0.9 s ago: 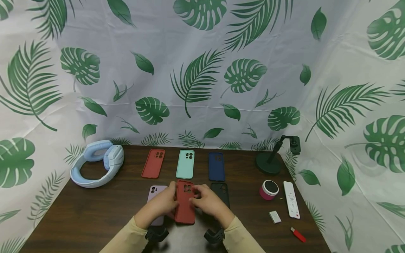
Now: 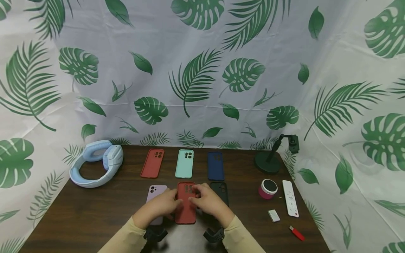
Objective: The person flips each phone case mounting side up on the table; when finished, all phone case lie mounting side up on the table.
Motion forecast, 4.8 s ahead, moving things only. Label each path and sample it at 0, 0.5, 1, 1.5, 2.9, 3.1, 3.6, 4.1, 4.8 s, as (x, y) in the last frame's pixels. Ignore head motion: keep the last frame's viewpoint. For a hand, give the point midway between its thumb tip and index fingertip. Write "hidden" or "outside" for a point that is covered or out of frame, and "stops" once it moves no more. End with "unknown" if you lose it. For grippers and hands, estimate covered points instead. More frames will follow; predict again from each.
lilac phone case: (155, 200) (155, 200) (155, 200) (155, 200) (155, 206) (155, 206) (153, 205) (151, 203) (148, 203)
left hand: (184, 198) (177, 190) (148, 188) (148, 192) (151, 194) stops
right hand: (192, 193) (184, 194) (168, 197) (165, 200) (164, 201) (164, 200) (161, 200) (158, 204) (149, 205)

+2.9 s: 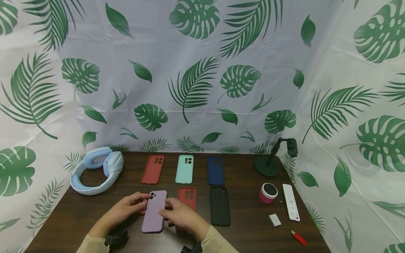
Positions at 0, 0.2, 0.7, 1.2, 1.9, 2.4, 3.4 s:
lilac phone case: (154, 211) (155, 210) (153, 209) (151, 207) (148, 208) (144, 209) (140, 210)
left hand: (151, 200) (151, 200) (151, 199) (150, 198) (149, 200) (147, 199) (140, 197)
right hand: (164, 206) (164, 205) (161, 205) (158, 209) (149, 211) (147, 216) (147, 227)

